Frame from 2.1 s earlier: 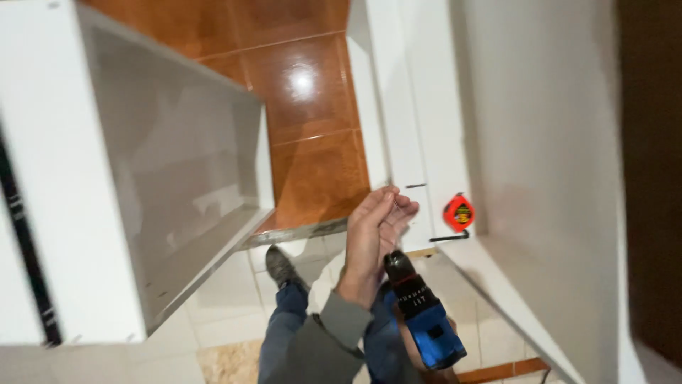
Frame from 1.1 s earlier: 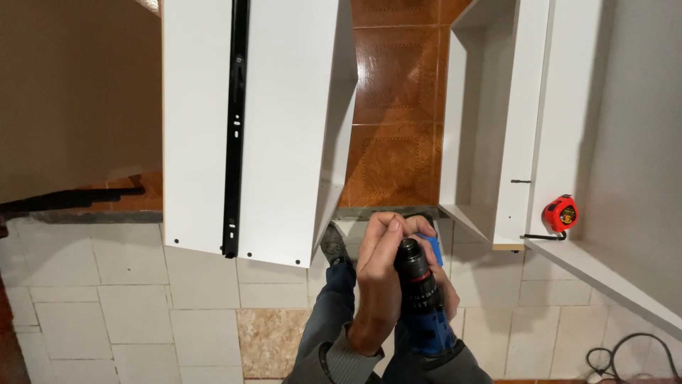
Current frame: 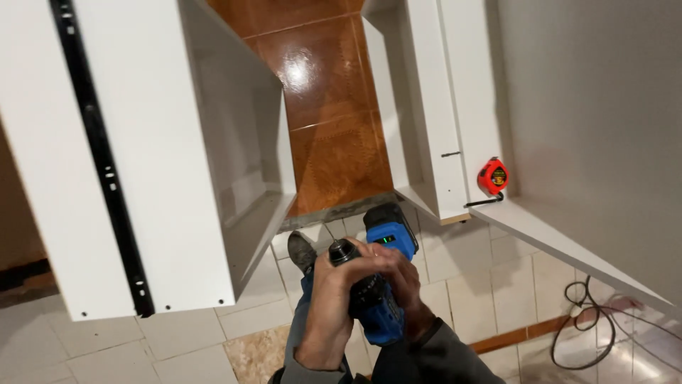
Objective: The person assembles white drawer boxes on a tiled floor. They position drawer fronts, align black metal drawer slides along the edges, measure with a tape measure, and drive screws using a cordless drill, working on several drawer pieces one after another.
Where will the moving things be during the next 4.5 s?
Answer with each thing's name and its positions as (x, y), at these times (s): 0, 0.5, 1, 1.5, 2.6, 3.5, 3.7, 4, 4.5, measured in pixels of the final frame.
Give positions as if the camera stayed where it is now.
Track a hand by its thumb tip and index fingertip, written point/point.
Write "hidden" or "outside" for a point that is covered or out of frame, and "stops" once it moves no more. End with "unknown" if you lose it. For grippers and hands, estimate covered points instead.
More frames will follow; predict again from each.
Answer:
blue cordless drill: (375, 288) (446, 239) (535, 112) (529, 95) (476, 104) stops
red tape measure: (492, 177) (492, 177) (492, 177) (492, 177) (339, 374) (48, 347) (52, 317) (61, 301) (60, 279)
thin drill bit: hidden hidden (542, 28) (537, 14) hidden hidden hidden hidden hidden
left hand: (376, 259)/(367, 265) (438, 220)/(431, 219) (376, 241)/(365, 226) (366, 254)/(366, 244) (328, 345)/(333, 311) (59, 338)/(77, 326) (68, 300)/(84, 289) (92, 281)/(104, 283) (94, 273)/(107, 281)
right hand: (374, 272)/(376, 254) (425, 236)/(429, 218) (498, 116)/(513, 101) (491, 106)/(516, 87) (346, 381)/(349, 332) (167, 317)/(174, 310) (169, 302)/(170, 286) (181, 298)/(179, 272) (177, 293)/(176, 273)

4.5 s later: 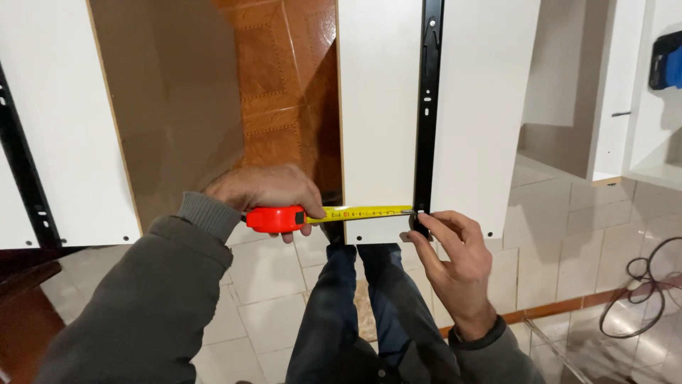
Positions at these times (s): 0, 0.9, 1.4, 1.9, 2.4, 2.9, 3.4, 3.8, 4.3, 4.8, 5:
red tape measure: (275, 219) (226, 231) (236, 233) (229, 236) outside outside outside outside outside outside outside
black metal drawer slide: (430, 59) (424, 62) (429, 63) (425, 63) (412, 102) (421, 116) (425, 97) (424, 94) stops
left hand: (320, 213)/(318, 224) (325, 226)/(324, 235) (329, 225)/(327, 233) (314, 226)/(314, 236) (290, 130)/(293, 142) (301, 23)/(300, 46) (313, 31)/(317, 51) outside/(318, 17) (323, 14)/(337, 31) stops
right hand: (411, 238)/(423, 216) (410, 231)/(420, 216) (411, 233)/(423, 218) (408, 242)/(424, 221) (409, 124)/(434, 91) (406, 42)/(436, 2) (413, 35)/outside (415, 39)/(442, 5) (415, 44)/(442, 10) stops

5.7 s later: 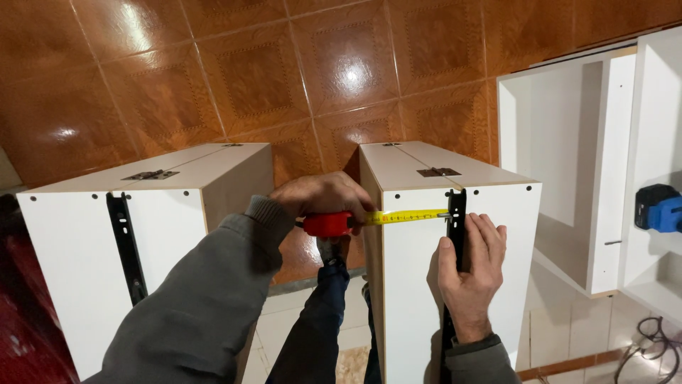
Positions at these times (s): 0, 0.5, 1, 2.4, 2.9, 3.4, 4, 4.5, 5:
blue cordless drill: (662, 210) (662, 210) (662, 210) (662, 210) (662, 210) (662, 210) outside (601, 321) (485, 297)
red tape measure: (328, 224) (328, 225) (327, 226) outside (655, 281) (670, 261) (643, 248) stops
black metal drawer slide: (451, 318) (452, 320) (409, 301) stops
left hand: (366, 218)/(374, 218) (365, 216)/(376, 217) (366, 218)/(374, 219) outside/(509, 364) outside/(603, 367) outside/(557, 375) outside (413, 269)/(401, 249) (426, 228)/(398, 205)
right hand: (448, 241)/(467, 219) (449, 241)/(468, 220) (450, 247)/(479, 217) outside (640, 283)/(666, 275) (647, 260)/outside outside (573, 340)/(581, 303) (505, 329)/(519, 285)

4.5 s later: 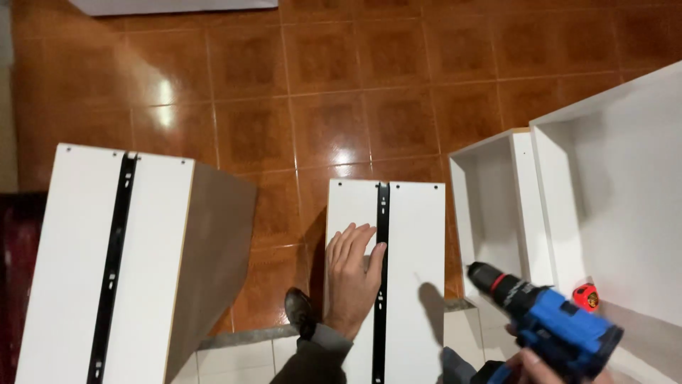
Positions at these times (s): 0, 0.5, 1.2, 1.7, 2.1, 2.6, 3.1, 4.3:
blue cordless drill: (549, 325) (445, 293) (441, 283) (440, 283) (440, 283) (455, 238) (453, 211) (457, 207)
left hand: (382, 245)/(373, 229) (394, 219)/(373, 197) (393, 213)/(371, 192) (394, 209)/(369, 189) (393, 210)/(369, 189) (396, 212)/(374, 195) (394, 208)/(378, 203) (393, 208)/(379, 201)
right hand: (527, 345)/(532, 311) (460, 308)/(468, 267) (450, 291)/(451, 248) (447, 295)/(451, 246) (448, 295)/(451, 246) (467, 264)/(475, 237) (454, 230)/(467, 201) (449, 232)/(465, 200)

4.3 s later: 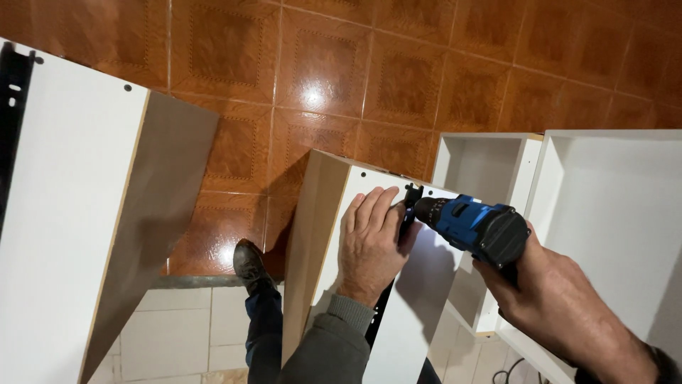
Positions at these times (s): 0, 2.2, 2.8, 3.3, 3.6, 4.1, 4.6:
blue cordless drill: (471, 226) outside outside outside outside outside outside
left hand: (417, 223)/(400, 208) (372, 363)/(348, 315) (375, 335)/(353, 311) (378, 333)/(353, 308) (377, 333)/(354, 306) stops
right hand: (484, 270)/(503, 234) outside outside outside outside outside outside

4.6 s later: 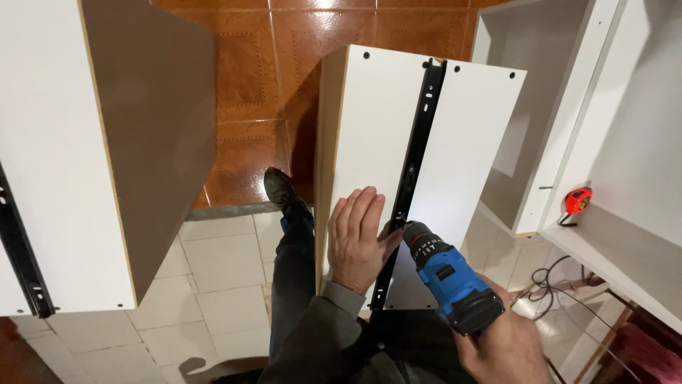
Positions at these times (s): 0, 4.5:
blue cordless drill: (450, 277) outside
left hand: (404, 226)/(379, 194) outside
right hand: (456, 320)/(477, 268) outside

